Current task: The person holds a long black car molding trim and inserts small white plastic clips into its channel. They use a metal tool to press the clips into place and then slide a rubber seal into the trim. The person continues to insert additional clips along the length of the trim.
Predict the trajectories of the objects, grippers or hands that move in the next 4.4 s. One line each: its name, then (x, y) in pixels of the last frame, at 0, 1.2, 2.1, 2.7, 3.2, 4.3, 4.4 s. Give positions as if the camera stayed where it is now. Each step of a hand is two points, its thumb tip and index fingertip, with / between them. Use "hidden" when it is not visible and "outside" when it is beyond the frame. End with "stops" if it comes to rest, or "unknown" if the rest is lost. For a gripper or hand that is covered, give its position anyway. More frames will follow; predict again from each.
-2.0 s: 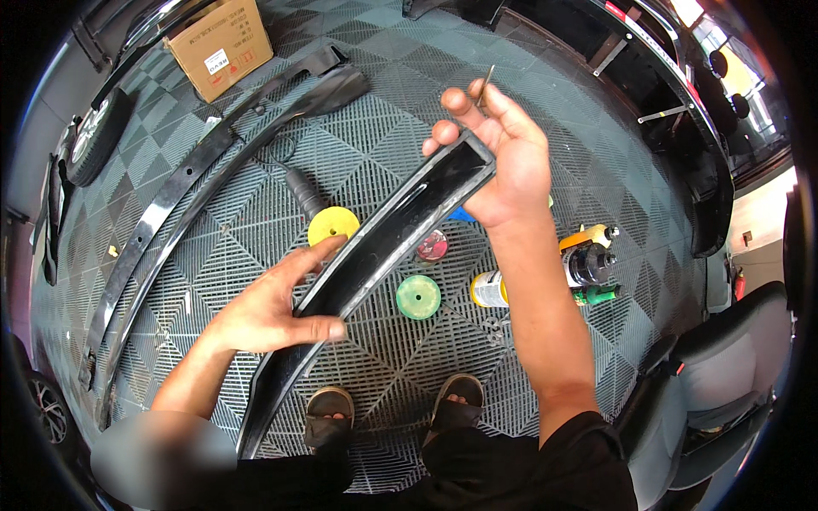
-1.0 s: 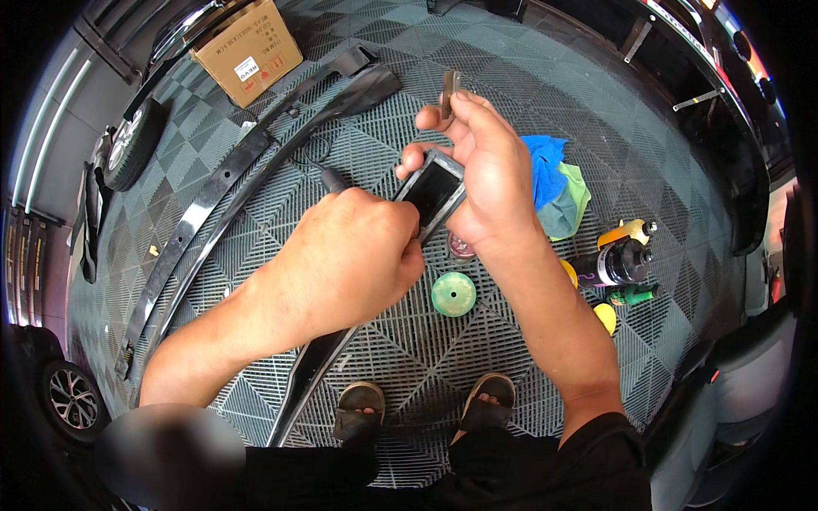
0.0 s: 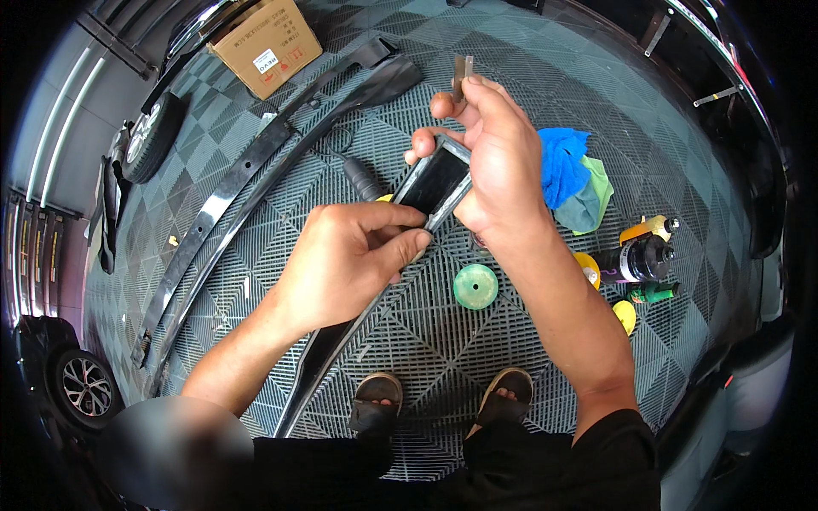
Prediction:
long black car molding trim: (336, 332) (400, 206) (326, 335) (379, 284) (362, 308) stops
small metal razor blade: (463, 74) (461, 76) (476, 75) (515, 60) (517, 61) (506, 73) (507, 71)
left hand: (422, 240)/(420, 228) (394, 246)/(391, 241) (409, 233)/(396, 208) (386, 240)/(388, 224) (457, 238)/(417, 245) (442, 254)/(430, 256) (445, 252)/(433, 254)
right hand: (472, 80)/(457, 89) (465, 81)/(453, 92) (480, 78)/(465, 84) (528, 64)/(505, 71) (534, 66)/(507, 71) (522, 78)/(494, 80) (522, 77)/(494, 79)

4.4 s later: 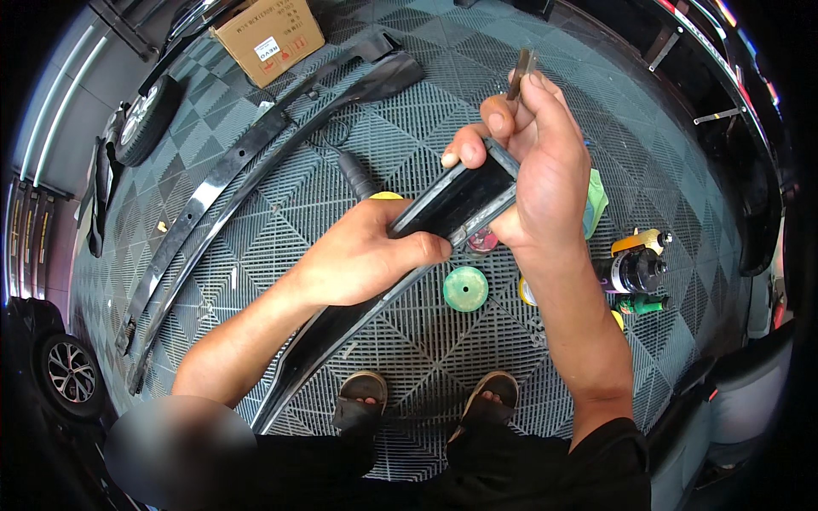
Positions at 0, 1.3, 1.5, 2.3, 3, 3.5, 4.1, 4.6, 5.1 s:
long black car molding trim: (360, 307) (362, 291) (362, 292) (368, 287) (367, 286) (369, 289) (369, 283) (369, 282) (361, 269)
small metal razor blade: (521, 72) (519, 65) (520, 65) (521, 65) (513, 65) (513, 69) (508, 70) (509, 71) (510, 89)
left hand: (445, 249)/(430, 250) (446, 246)/(448, 232) (439, 247)/(446, 231) (451, 248)/(447, 233) (445, 236)/(443, 230) (447, 251)/(448, 234) (439, 224)/(436, 239) (445, 241)/(433, 245) (428, 218)/(416, 228)
right hand: (537, 79)/(508, 78) (531, 73)/(507, 74) (531, 72)/(507, 74) (532, 71)/(510, 75) (526, 73)/(501, 79) (523, 76)/(503, 82) (517, 75)/(504, 90) (520, 78)/(497, 81) (517, 90)/(506, 91)

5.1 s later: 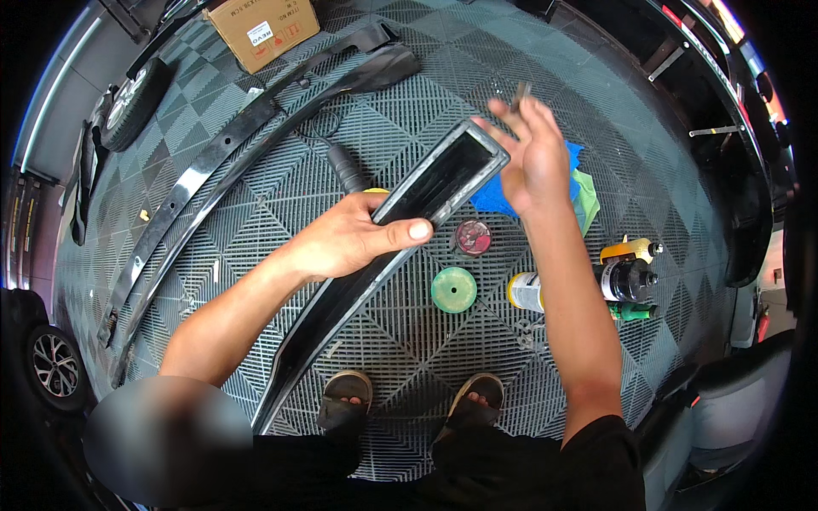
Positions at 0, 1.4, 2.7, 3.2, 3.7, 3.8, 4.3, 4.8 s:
long black car molding trim: (355, 278) (286, 347) (242, 245) (269, 221) (237, 221) (232, 201) (178, 238) (191, 245)
left hand: (431, 229)/(414, 235) (397, 296)/(418, 234) (370, 341)/(388, 324) (350, 297)/(354, 229) (257, 208)/(269, 205) (208, 163)/(232, 163) (125, 96)/(145, 99) (124, 120)/(136, 108)
right hand: (527, 97)/(515, 96) (424, 247)/(448, 212) (429, 342)/(434, 343) (457, 348)/(463, 353) (449, 379)/(453, 384) (430, 375)/(438, 378) (301, 442)/(280, 331) (275, 395)/(276, 348)

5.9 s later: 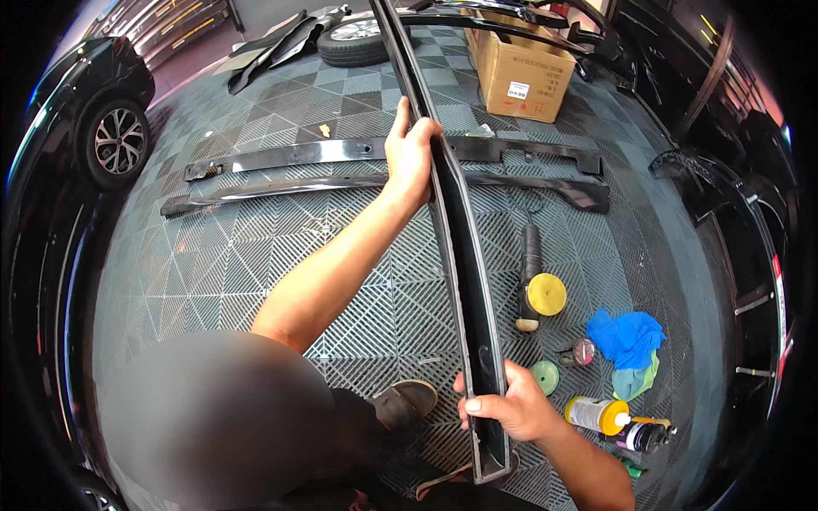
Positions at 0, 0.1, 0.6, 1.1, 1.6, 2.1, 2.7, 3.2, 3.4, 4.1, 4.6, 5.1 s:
long black car molding trim: (449, 198) (426, 207) (412, 231) (417, 234) (417, 239) (412, 234) (400, 242) (418, 232) (414, 234) (400, 228) (391, 226) (385, 232)
left hand: (435, 125)/(408, 99) (412, 142)/(387, 115) (400, 188)/(387, 167) (405, 190)/(405, 175) (403, 190)/(386, 174) (396, 164)/(396, 156) (395, 155)/(395, 148) (406, 149)/(405, 144) (402, 150)/(403, 141) (384, 168)/(388, 176) (378, 182)/(383, 171) (373, 184)/(377, 184)
right hand: (467, 401)/(464, 378) (457, 397)/(456, 382) (457, 399)/(445, 342) (459, 395)/(445, 333) (439, 389)/(434, 360) (466, 363)/(473, 306) (400, 354)/(411, 347) (400, 284)/(408, 284) (426, 235)/(443, 259) (410, 366)/(398, 324) (397, 363)/(393, 335) (395, 377)/(386, 338)

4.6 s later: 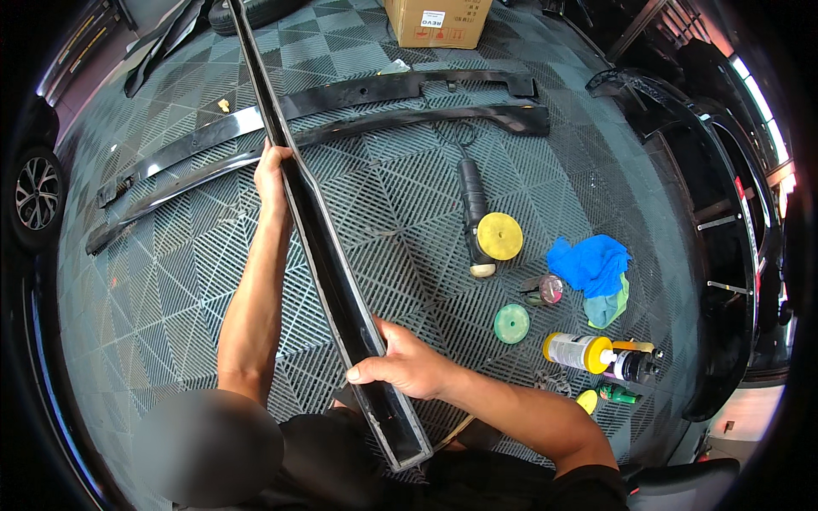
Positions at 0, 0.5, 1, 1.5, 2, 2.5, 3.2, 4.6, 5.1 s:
long black car molding trim: (307, 204) (301, 215) (302, 231) (304, 220) (307, 223) (303, 219) (311, 224) stops
left hand: (286, 152)/(290, 138) (281, 156)/(286, 155) (281, 170)/(286, 163) (288, 170)/(290, 150) (291, 174)/(291, 148) (289, 171)/(288, 148) (294, 174)/(294, 151) (302, 177)/(305, 155) (300, 173)/(302, 151)
right hand: (352, 375)/(339, 337) (354, 394)/(333, 343) (354, 405)/(334, 347) (352, 393)/(337, 351) (348, 395)/(335, 356) (349, 392)/(336, 355) (353, 390)/(340, 355) (356, 399)/(341, 355) (355, 406)/(335, 341)

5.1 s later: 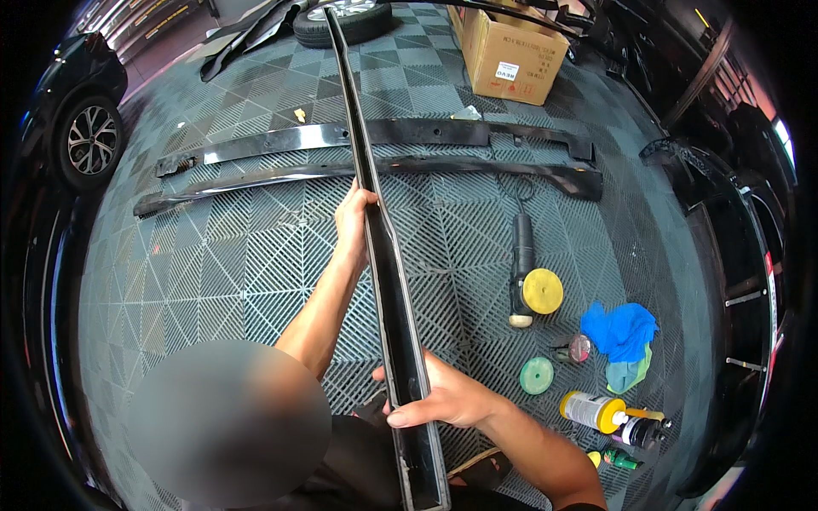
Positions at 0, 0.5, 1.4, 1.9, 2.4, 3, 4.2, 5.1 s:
left hand: (373, 197)/(377, 178) (374, 191)/(381, 177) (366, 180)/(370, 173) (369, 175)/(375, 169) (370, 169)/(375, 161) (378, 164)/(380, 144) (374, 159)/(371, 134) (381, 157)/(381, 130)
right hand: (391, 416)/(381, 356) (388, 401)/(383, 351) (384, 402)/(376, 348) (378, 409)/(376, 350) (375, 379)/(378, 351) (377, 381)/(380, 350) (386, 394)/(379, 345) (385, 395)/(380, 348)

